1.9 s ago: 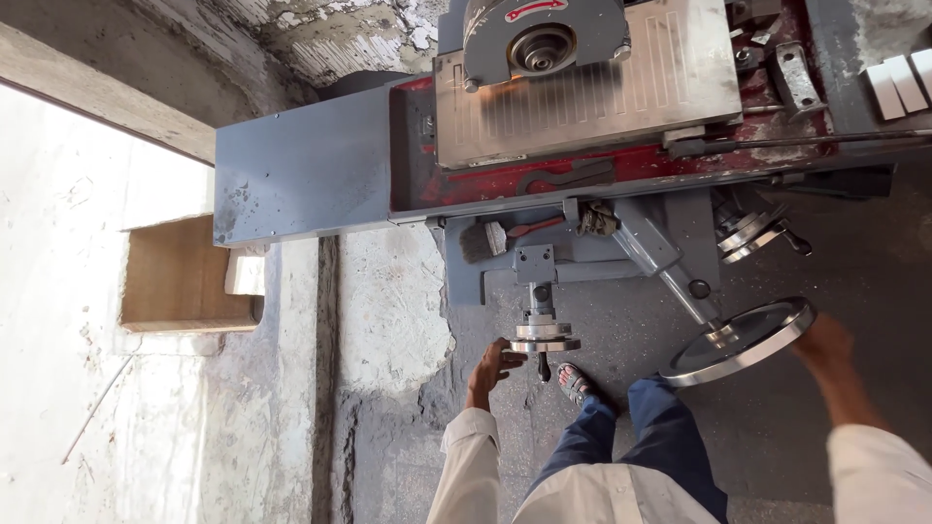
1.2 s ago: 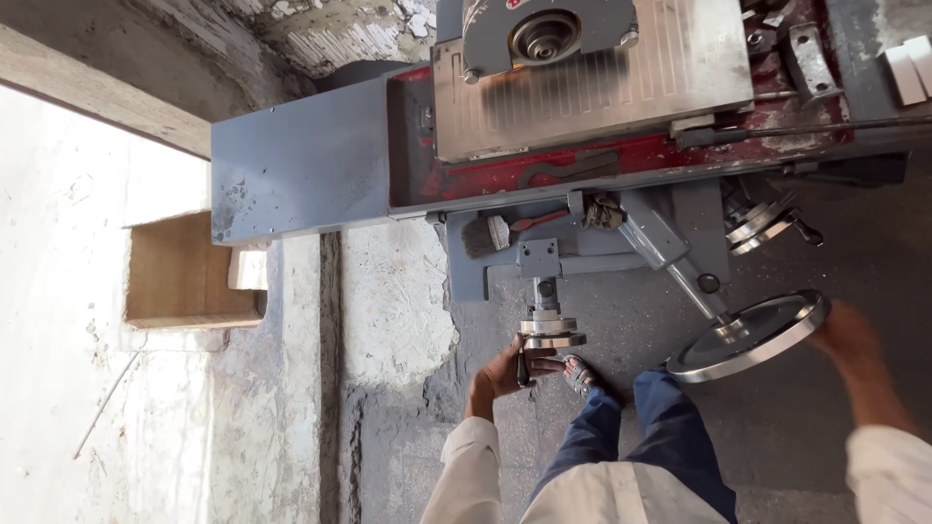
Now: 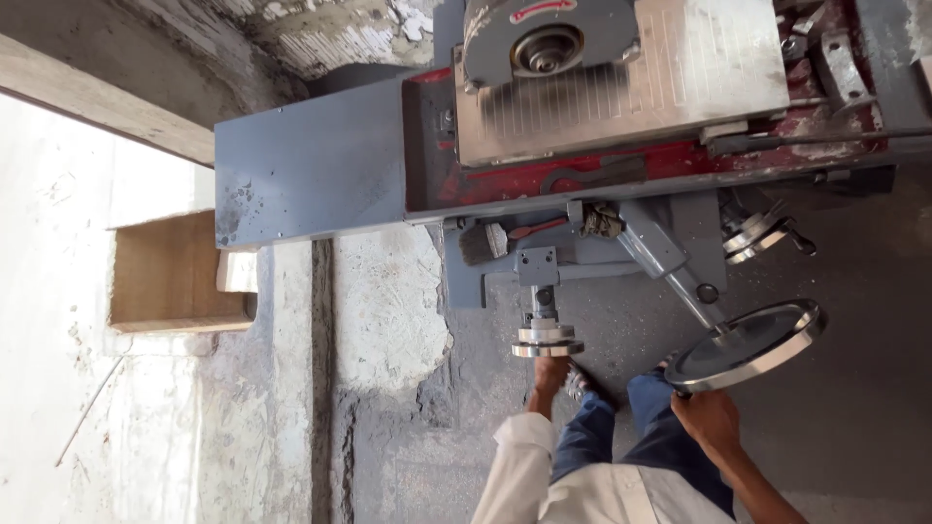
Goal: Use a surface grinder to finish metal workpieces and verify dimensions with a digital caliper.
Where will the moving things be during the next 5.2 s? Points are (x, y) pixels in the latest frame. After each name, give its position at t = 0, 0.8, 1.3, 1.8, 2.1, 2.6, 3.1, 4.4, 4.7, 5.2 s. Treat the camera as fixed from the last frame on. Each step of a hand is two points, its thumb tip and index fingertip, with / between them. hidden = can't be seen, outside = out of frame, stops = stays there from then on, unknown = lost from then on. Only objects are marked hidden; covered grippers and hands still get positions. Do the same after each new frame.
large chrome-rimmed handwheel: (747, 346) (774, 335) (760, 344) (754, 351) (739, 339) (739, 336) (739, 340) stops
small chrome handwheel with black handle: (548, 346) (567, 339) (557, 341) (551, 348) (543, 343) (543, 341) (545, 347) stops
left hand: (571, 343)/(572, 356) (577, 350)/(580, 371) (594, 332)/(598, 370) (585, 336)/(582, 353) (593, 338)/(576, 339) (530, 351)/(524, 350) (589, 339)/(541, 340) (563, 369)/(502, 345) (530, 371)/(518, 345) (558, 375)/(506, 353)
right hand: (675, 399)/(690, 403) (688, 369)/(712, 385) (797, 334)/(806, 329) (684, 387)/(698, 385) (792, 347)/(801, 350) (682, 392)/(696, 407) (670, 388)/(678, 385) (750, 335)/(769, 338) (669, 391)/(682, 390) (748, 390)/(739, 397)

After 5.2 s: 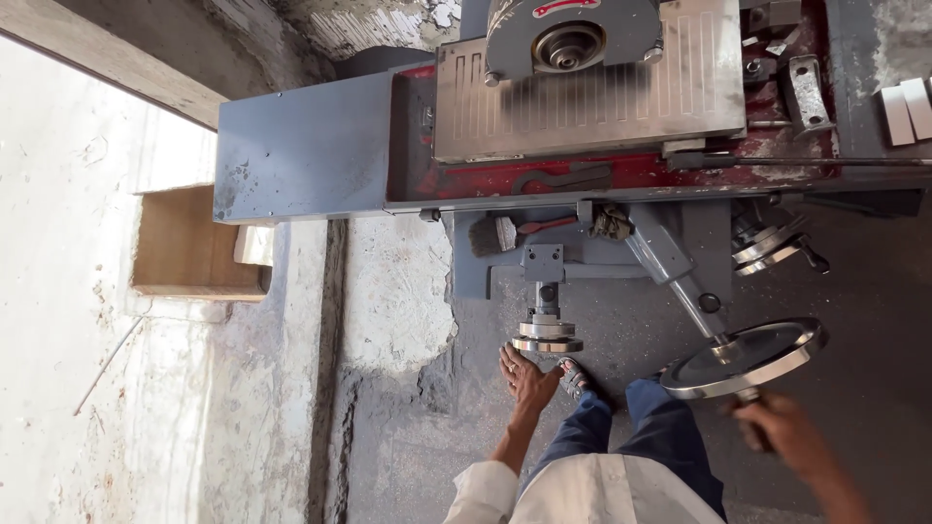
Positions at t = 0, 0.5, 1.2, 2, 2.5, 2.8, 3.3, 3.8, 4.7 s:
left hand: (554, 373)/(504, 347) (572, 365)/(540, 338) (549, 335)/(561, 344) (498, 352)/(497, 344) (539, 369)/(524, 341) (519, 362)/(513, 360) (585, 372)/(560, 349) (582, 345)/(546, 352) (519, 343)/(569, 356)
right hand: (742, 403)/(732, 410) (724, 395)/(737, 408) (716, 364)/(724, 355) (731, 406)/(746, 419) (668, 413)/(677, 425) (745, 365)/(755, 360) (659, 403)/(669, 420) (762, 363)/(777, 358) (650, 409)/(653, 416)

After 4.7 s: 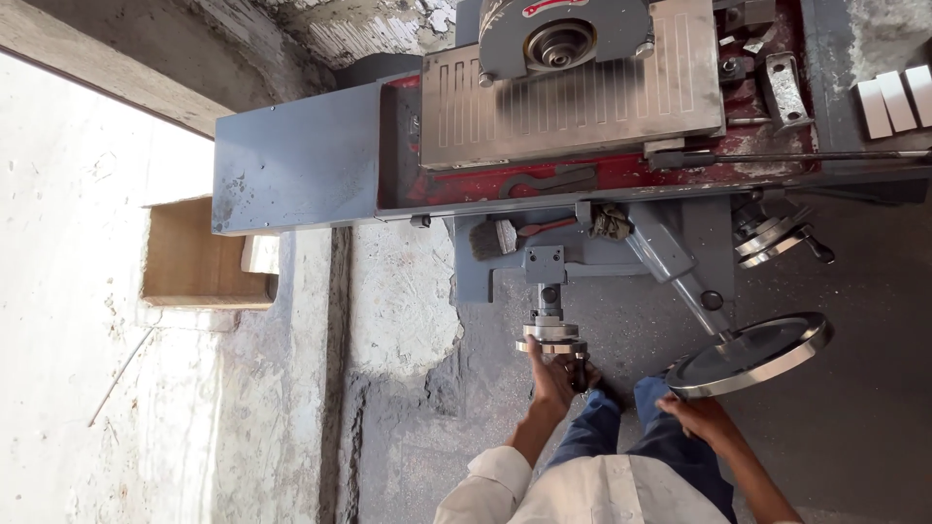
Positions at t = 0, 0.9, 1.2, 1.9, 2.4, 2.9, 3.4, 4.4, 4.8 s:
large chrome-rimmed handwheel: (748, 354) (752, 354) (754, 355) (753, 361) (755, 360) (772, 357) (762, 354) stops
left hand: (526, 341)/(576, 353) (532, 356)/(533, 349) (535, 358)/(523, 353) (598, 340)/(583, 344) (554, 343)/(588, 358) (549, 344)/(598, 358) (503, 342)/(516, 340) (584, 367)/(532, 346) (585, 345)/(587, 345)
right hand: (661, 404)/(665, 411) (674, 396)/(685, 384) (800, 348)/(801, 343) (743, 406)/(752, 405) (675, 396)/(685, 393) (741, 399)/(747, 406) (768, 386)/(776, 380) (745, 384)/(761, 403) (680, 402)/(692, 412)

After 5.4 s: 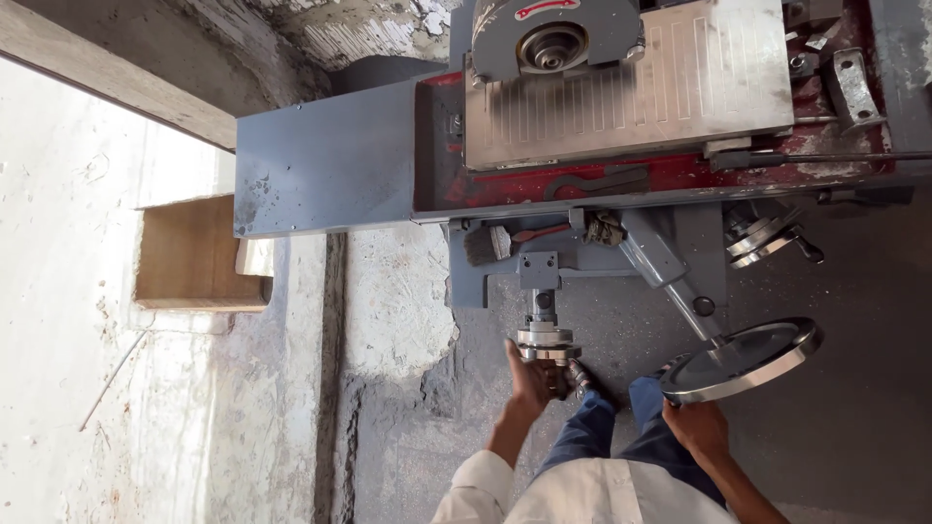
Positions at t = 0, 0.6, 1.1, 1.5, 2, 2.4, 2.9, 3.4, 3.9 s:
large chrome-rimmed handwheel: (740, 360) (747, 364) (732, 359) (736, 353) (737, 356) (754, 362) (743, 368) (727, 352) (694, 351)
small chrome handwheel with black handle: (546, 349) (552, 351) (541, 351) (542, 348) (546, 351) (553, 352) (546, 351) (534, 345) (509, 341)
left hand: (520, 341)/(561, 356) (544, 367)/(512, 337) (540, 366)/(525, 354) (558, 343)/(553, 350) (571, 366)/(507, 343) (564, 352)/(573, 359) (588, 373)/(599, 374) (577, 364)/(582, 366) (589, 380)/(575, 377)
right hand: (667, 398)/(677, 395) (686, 405)/(699, 420) (760, 379)/(771, 390) (666, 396)/(672, 383) (766, 376)/(778, 378) (672, 413)/(692, 422) (739, 379)/(740, 376) (741, 352)/(750, 342) (756, 346)/(762, 333)

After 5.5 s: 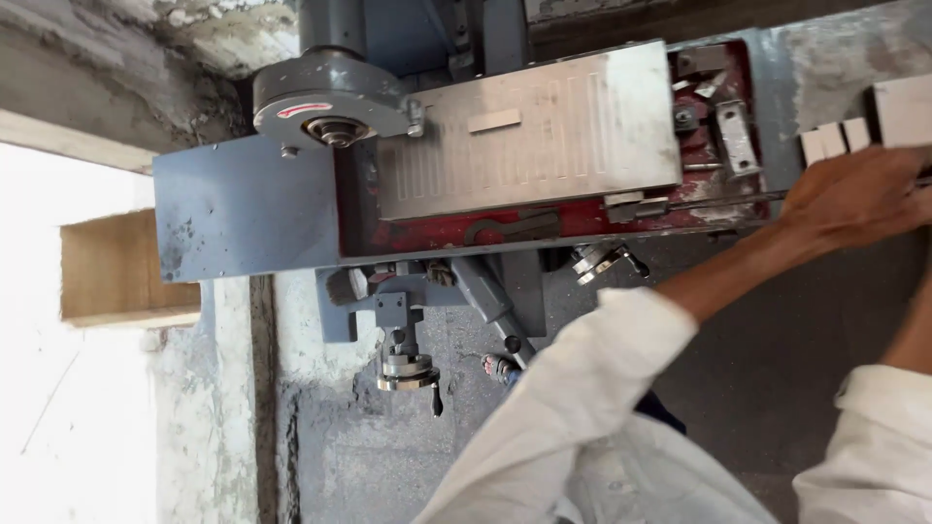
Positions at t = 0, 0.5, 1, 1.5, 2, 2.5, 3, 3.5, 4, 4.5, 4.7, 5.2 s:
small rectangular metal workpiece: (494, 121) (494, 121) (498, 124) (499, 118) (529, 217) (555, 254) (543, 231) (593, 218) (762, 210) (885, 213) (851, 197) (672, 217)
green digital caliper: hidden hidden hidden hidden hidden hidden hidden hidden outside outside outside (787, 169)
long dark magnetic chuck lever: (735, 201) (527, 250) (494, 249) stops
left hand: (895, 184)/(871, 184) (400, 338)/(420, 326) (497, 142)/(493, 115) (487, 139)/(490, 113) (533, 204)/(503, 185) (543, 223)/(505, 195) (538, 217)/(507, 180) (607, 256)/(574, 189) (716, 249)/(710, 174) (835, 263)/(785, 184) (790, 229)/(760, 182) (645, 251)/(628, 181)

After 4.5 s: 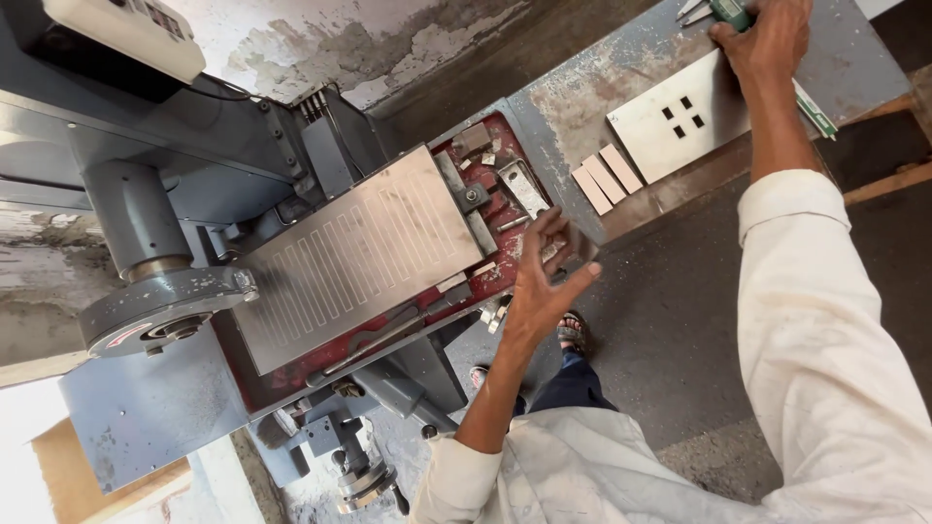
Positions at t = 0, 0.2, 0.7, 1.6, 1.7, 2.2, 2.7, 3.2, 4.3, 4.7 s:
small rectangular metal workpiece: (574, 242) (548, 240) (445, 297) (405, 380) (404, 380) (407, 381) (423, 372) (424, 371) (443, 330) (535, 256)
green digital caliper: (765, 51) (752, 47) (488, 237) (425, 358) (431, 353) (432, 357) (420, 382) (428, 373) (461, 326) (605, 228)
left hand: (600, 272)/(551, 208) (548, 261)/(537, 212) (443, 333)/(426, 265) (397, 426)/(387, 353) (398, 427)/(387, 356) (399, 424)/(391, 359) (414, 392)/(417, 359) (414, 391)/(425, 363) (434, 348)/(434, 311) (533, 268)/(535, 241)
right hand: (718, 29)/(750, 8) (711, 28)/(731, 16) (497, 241)/(496, 197) (466, 330)/(449, 310) (469, 328)/(459, 312) (473, 333)/(461, 314) (468, 358)/(458, 334) (474, 355)/(464, 328) (492, 318)/(489, 288) (587, 235)/(602, 205)

